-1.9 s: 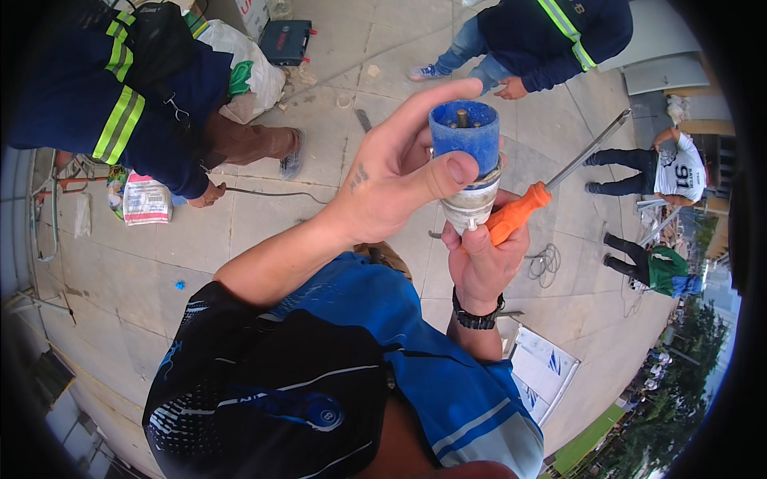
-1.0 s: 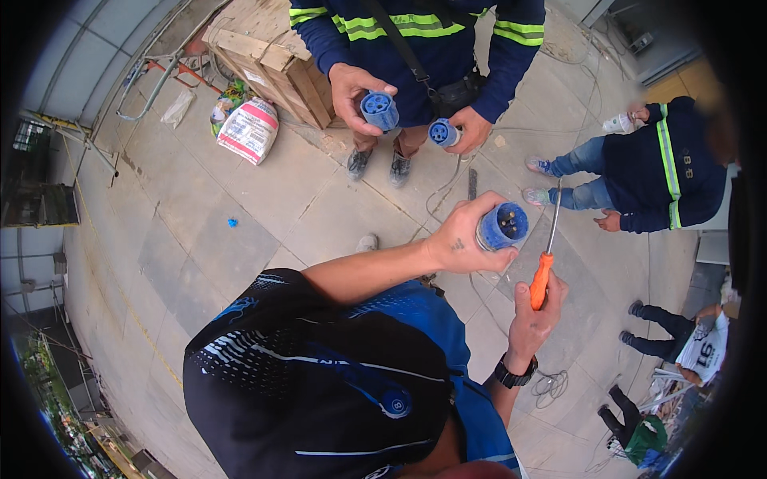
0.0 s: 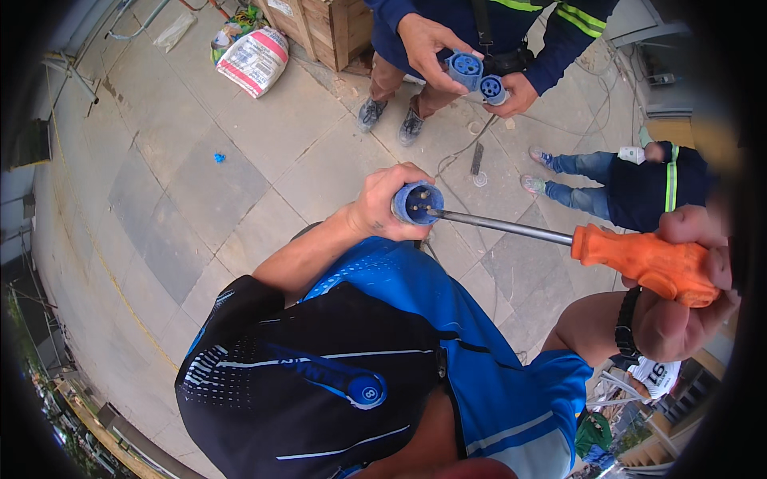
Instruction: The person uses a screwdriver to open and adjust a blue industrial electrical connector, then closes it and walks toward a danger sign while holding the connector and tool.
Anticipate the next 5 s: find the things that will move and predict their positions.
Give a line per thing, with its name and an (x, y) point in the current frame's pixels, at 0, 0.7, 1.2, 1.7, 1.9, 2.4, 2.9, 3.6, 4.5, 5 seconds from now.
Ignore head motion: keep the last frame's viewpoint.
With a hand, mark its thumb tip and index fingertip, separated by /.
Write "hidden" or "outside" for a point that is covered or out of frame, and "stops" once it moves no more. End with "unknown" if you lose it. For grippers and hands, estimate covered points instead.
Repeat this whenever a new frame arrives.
blue and white industrial plug connector: (416, 204) (465, 235) (453, 236) (457, 225) (459, 228) (444, 216) (442, 210) (441, 211) (437, 214) (436, 218)
orange-handled screwdriver: (590, 244) (563, 282) (542, 272) (549, 253) (553, 254) (558, 246) (538, 247) (536, 239) (530, 248) (513, 241)
left hand: (430, 214)/(429, 182) (467, 252)/(481, 223) (456, 249)/(465, 224) (460, 242)/(467, 214) (461, 244)/(469, 216) (452, 235)/(457, 209) (450, 229)/(451, 205) (449, 230)/(449, 204) (444, 233)/(446, 208) (443, 238)/(445, 211)
right hand: (663, 311)/(705, 229) (556, 345)/(603, 310) (545, 312)/(582, 264) (563, 280)/(600, 233) (555, 287)/(594, 229) (553, 261)/(573, 238) (542, 257)/(561, 231) (540, 260)/(562, 237) (531, 258)/(558, 230) (530, 265)/(541, 250)

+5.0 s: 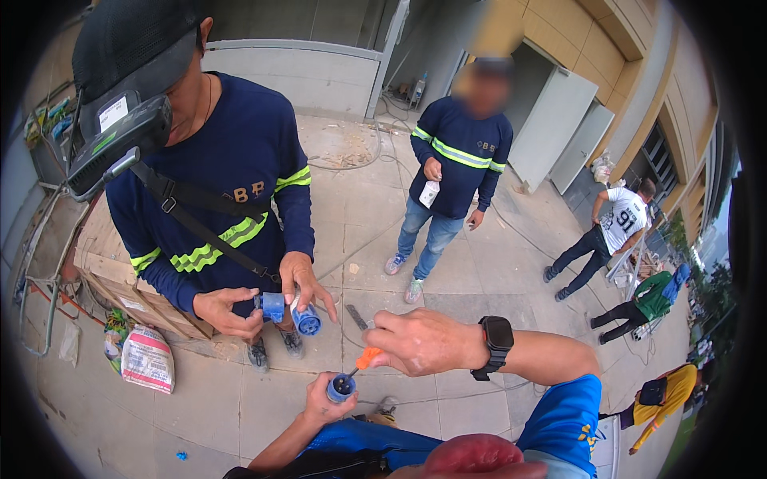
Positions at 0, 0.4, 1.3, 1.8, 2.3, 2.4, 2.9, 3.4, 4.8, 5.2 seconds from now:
blue and white industrial plug connector: (340, 388) (346, 387) (356, 390) (351, 386) (364, 389) (369, 394) (392, 392) (398, 387) (397, 395) (393, 396)
orange-handled screwdriver: (363, 362) (371, 360) (384, 358) (378, 360) (402, 370) (408, 377) (437, 380) (447, 373) (448, 382) (442, 383)
left hand: (358, 394)/(341, 380) (363, 394)/(347, 379) (370, 394)/(355, 377) (366, 391)/(349, 373) (373, 399)/(364, 376) (375, 404)/(370, 381) (393, 404)/(395, 380) (394, 400)/(399, 375) (396, 403)/(399, 381) (392, 404)/(393, 385)
right hand: (391, 360)/(384, 347) (394, 363)/(393, 341) (406, 352)/(399, 335) (415, 359)/(402, 335) (438, 371)/(438, 362) (441, 373)/(440, 368) (468, 384)/(455, 372) (470, 380)/(457, 366) (465, 388)/(460, 375) (459, 393)/(447, 373)

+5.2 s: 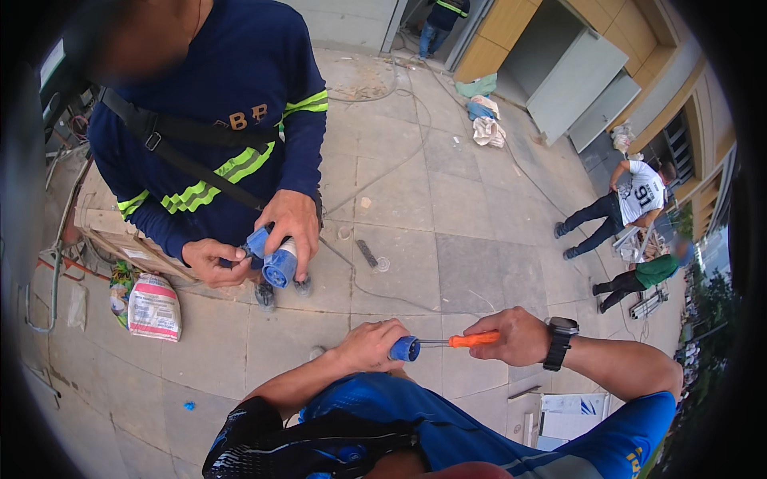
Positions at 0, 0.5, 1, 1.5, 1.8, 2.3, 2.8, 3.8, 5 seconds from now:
blue and white industrial plug connector: (404, 348) (393, 340) (376, 340) (380, 343) (395, 356) (395, 357) (391, 364) (361, 329) (373, 339)
orange-handled screwdriver: (458, 341) (450, 337) (441, 339) (440, 341) (450, 351) (454, 353) (446, 360) (534, 178) (432, 315)
left hand: (402, 358)/(404, 337) (394, 357)/(398, 334) (381, 354)/(383, 331) (384, 361)/(388, 339) (394, 368)/(400, 344) (394, 369)/(398, 347) (390, 375)/(395, 353) (374, 349)/(368, 315) (385, 360)/(383, 325)
right hand: (475, 354)/(464, 330) (468, 351)/(461, 335) (456, 353)/(457, 336) (455, 355)/(451, 338) (470, 363)/(457, 347) (470, 363)/(459, 347) (473, 367)/(446, 354) (565, 206)/(556, 165) (477, 322)/(451, 304)

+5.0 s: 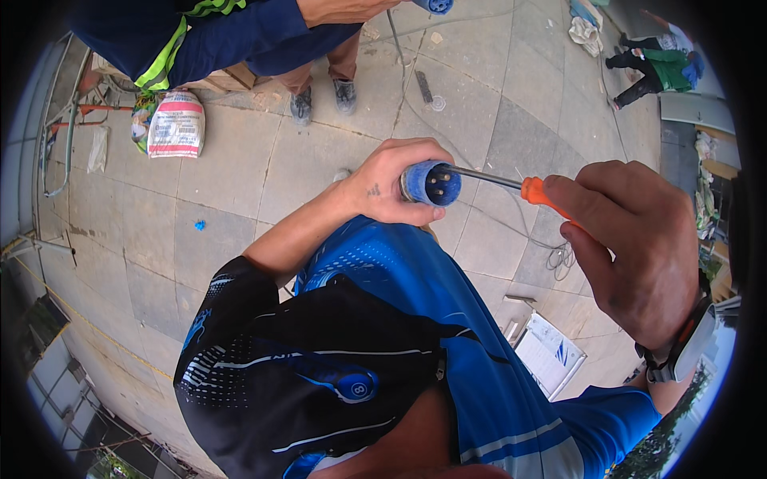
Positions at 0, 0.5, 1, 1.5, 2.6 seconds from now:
blue and white industrial plug connector: (429, 183) (428, 185) (429, 183) (421, 179) (411, 157)
orange-handled screwdriver: (533, 189) (530, 189) (522, 189) (486, 135) (476, 110)
left hand: (435, 216)/(447, 171) (437, 218)/(451, 172) (437, 214)/(461, 163) (435, 211)/(441, 146) (430, 181)/(428, 132)
right hand: (579, 229)/(567, 190) (578, 227)/(567, 192) (573, 234)/(557, 196) (537, 158)/(532, 73) (519, 109)/(495, 37)

